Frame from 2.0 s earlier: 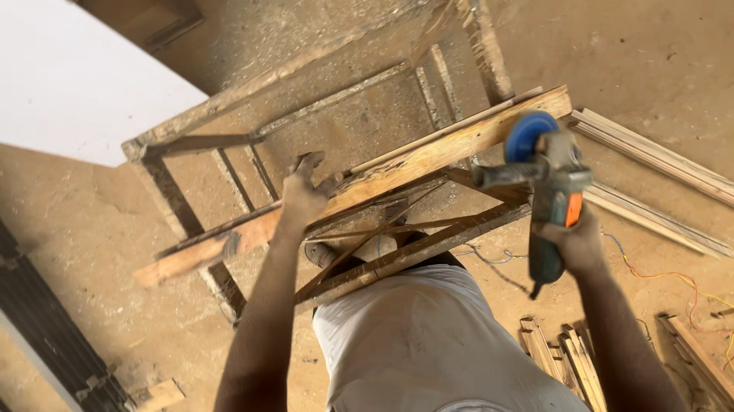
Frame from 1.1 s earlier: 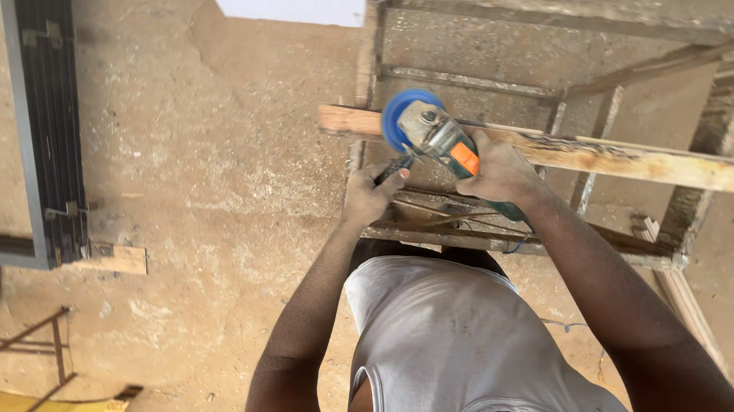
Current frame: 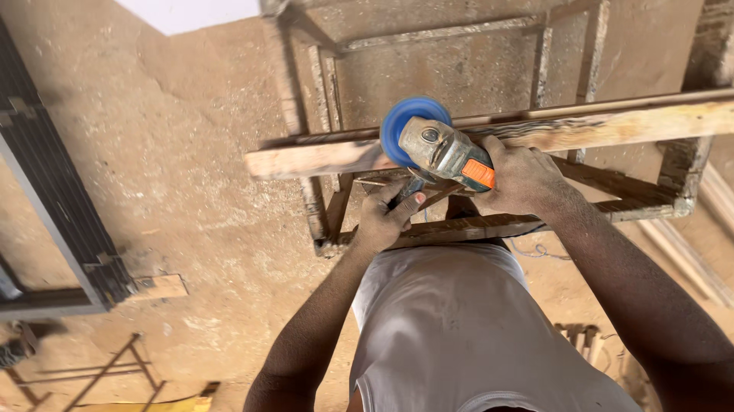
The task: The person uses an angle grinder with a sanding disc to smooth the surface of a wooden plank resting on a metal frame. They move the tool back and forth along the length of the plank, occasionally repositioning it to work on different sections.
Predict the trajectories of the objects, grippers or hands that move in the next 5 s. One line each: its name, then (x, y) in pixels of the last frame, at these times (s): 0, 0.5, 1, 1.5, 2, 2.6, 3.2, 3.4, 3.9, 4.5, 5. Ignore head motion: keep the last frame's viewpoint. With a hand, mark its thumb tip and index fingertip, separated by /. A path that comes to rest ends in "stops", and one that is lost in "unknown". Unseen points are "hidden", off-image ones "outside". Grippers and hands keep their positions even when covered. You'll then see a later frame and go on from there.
angle grinder with blue disc: (459, 158) (565, 157) (704, 157) (670, 155) (656, 150) (513, 137) (310, 152) (330, 149) (333, 148) (483, 156) (604, 147)
left hand: (422, 198)/(417, 183) (527, 187)/(520, 174) (660, 173)/(653, 166) (634, 159)/(635, 152) (613, 147)/(612, 142) (471, 157)/(462, 146) (285, 193)/(290, 180) (300, 191)/(303, 177) (301, 189)/(306, 175) (441, 186)/(442, 174) (561, 167)/(552, 164)
right hand: (479, 198)/(489, 145) (585, 201)/(599, 161) (701, 209)/(725, 170) (667, 204)/(690, 177) (651, 198)/(673, 171) (525, 179)/(542, 130) (348, 185)/(348, 141) (362, 183)/(364, 131) (364, 185)/(365, 131) (503, 202)/(516, 151) (618, 193)/(634, 148)

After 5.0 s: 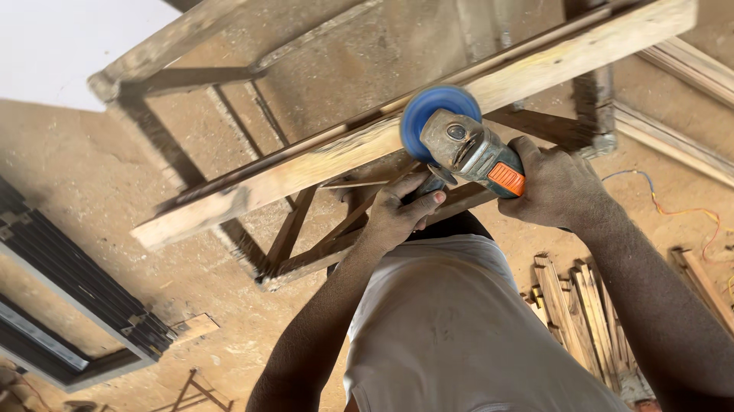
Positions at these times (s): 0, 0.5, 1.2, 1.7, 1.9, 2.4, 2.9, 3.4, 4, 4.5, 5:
angle grinder with blue disc: (484, 160) (582, 128) (528, 121) (283, 189) (215, 214) (301, 201) (469, 142) (664, 90) (581, 182) (246, 233) (282, 213)
left hand: (442, 195)/(441, 187) (536, 160)/(530, 155) (480, 156)/(474, 141) (263, 227)/(264, 213) (206, 253)/(211, 238) (281, 244)/(287, 232) (431, 184)/(431, 169) (614, 126)/(605, 117) (528, 203)/(529, 171) (236, 261)/(242, 245) (269, 237)/(272, 228)
right hand: (509, 203)/(516, 151) (591, 181)/(610, 129) (545, 180)/(558, 125) (319, 219)/(311, 170) (251, 241)/(239, 194) (344, 227)/(335, 182) (499, 184)/(505, 136) (653, 160)/(681, 103) (557, 225)/(594, 181) (277, 253)/(262, 209) (308, 240)/(298, 195)

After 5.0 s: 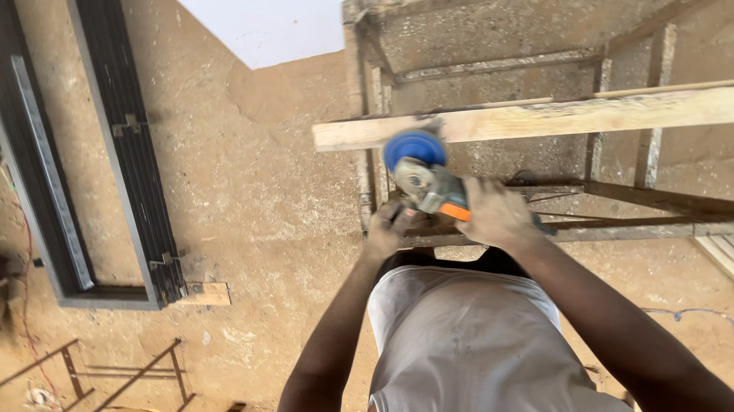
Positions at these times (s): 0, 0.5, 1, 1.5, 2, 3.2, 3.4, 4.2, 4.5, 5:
angle grinder with blue disc: (439, 192) (653, 210) outside outside outside (440, 191) (414, 193) (529, 196) (595, 201) (710, 206)
notched wooden plank: (533, 118) (533, 118) (509, 152) (495, 175) (526, 159) (574, 164) stops
left hand: (412, 210)/(411, 205) (608, 216)/(601, 204) (556, 169)/(591, 114) (539, 178)/(543, 143) (573, 171)/(545, 123) (413, 226)/(408, 219) (392, 230)/(386, 219) (492, 231)/(489, 218) (556, 232)/(549, 219) (659, 229)/(646, 214)
right hand: (460, 222)/(471, 179) (651, 238)/(692, 199) outside outside outside (463, 219)/(459, 178) (439, 221)/(432, 179) (554, 237)/(556, 189) (618, 243)/(620, 190) (723, 251)/outside

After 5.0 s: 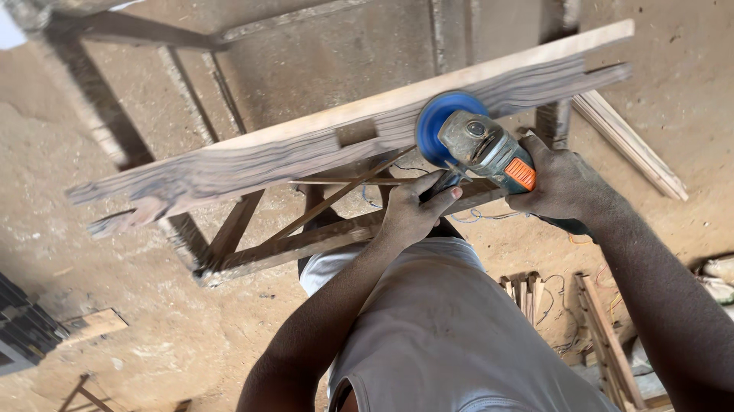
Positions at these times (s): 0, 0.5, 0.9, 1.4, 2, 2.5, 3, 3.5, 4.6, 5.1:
angle grinder with blue disc: (499, 158) (619, 141) (681, 131) (604, 97) (614, 86) (419, 122) (220, 165) (252, 154) (508, 124) (629, 94)
left hand: (458, 194)/(451, 175) (575, 161)/(561, 147) (630, 148)/(616, 140) (558, 119)/(545, 107) (564, 104)/(552, 88) (378, 156)/(371, 144) (198, 218)/(206, 210) (223, 208)/(234, 193) (467, 160)/(461, 158) (587, 115)/(574, 118)
right hand: (513, 202)/(523, 147) (614, 187)/(632, 144) (659, 182)/(683, 139) (613, 160)/(625, 98) (612, 153)/(630, 99) (456, 180)/(457, 124) (280, 203)/(256, 146) (306, 194)/(282, 132) (539, 183)/(546, 124) (637, 158)/(649, 107)

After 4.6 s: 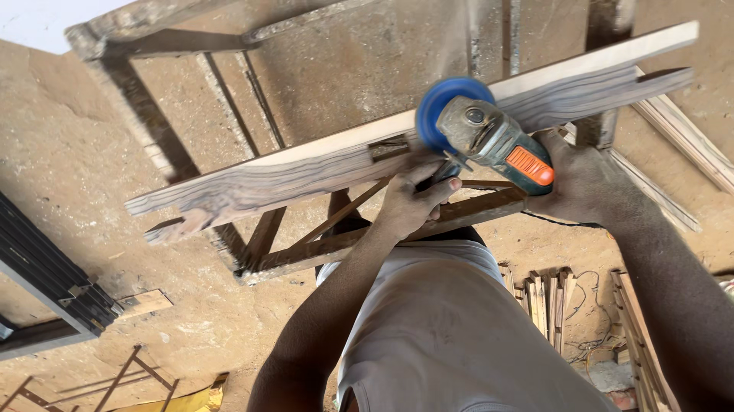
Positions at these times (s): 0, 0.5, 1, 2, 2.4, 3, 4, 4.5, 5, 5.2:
angle grinder with blue disc: (502, 145) (635, 110) (632, 97) (216, 213) (361, 170) (623, 118) (273, 167) (235, 207) (412, 172) (509, 166)
left hand: (458, 183)/(456, 178) (586, 135)/(575, 136) (588, 118)/(581, 103) (197, 250)/(204, 239) (323, 213)/(325, 197) (566, 148)/(559, 132) (251, 209)/(250, 195) (220, 255)/(224, 234) (376, 214)/(369, 192) (462, 201)/(456, 179)
right hand: (533, 205)/(543, 144) (643, 176)/(660, 121) (630, 165)/(651, 110) (273, 245)/(254, 197) (405, 222)/(407, 165) (630, 185)/(648, 136) (322, 214)/(289, 143) (292, 239)/(271, 186) (458, 227)/(457, 165) (539, 226)/(548, 169)

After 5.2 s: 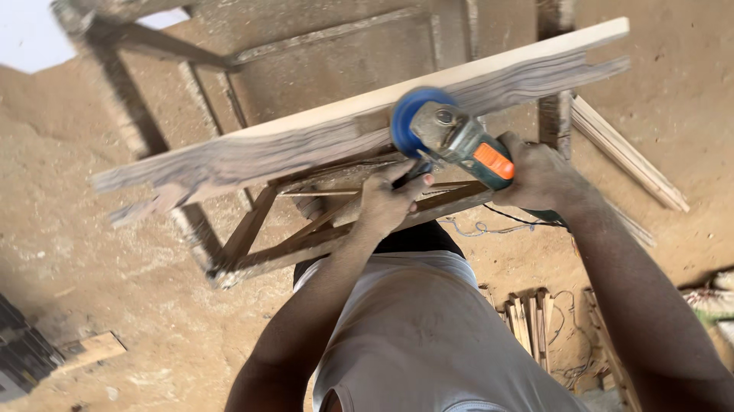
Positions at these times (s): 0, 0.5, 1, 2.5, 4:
angle grinder with blue disc: (468, 145) (624, 116) (621, 158) (401, 180) (588, 216)
notched wooden plank: (361, 128) (361, 128) (361, 128) (361, 128) (404, 128)
left hand: (430, 178)/(424, 163) (592, 127)/(573, 110) (579, 164)/(574, 137) (373, 202)/(364, 189) (397, 156)/(390, 108)
right hand: (500, 197)/(501, 148) (625, 173)/(641, 133) (593, 205)/(622, 166) (420, 211)/(427, 161) (567, 247)/(578, 230)

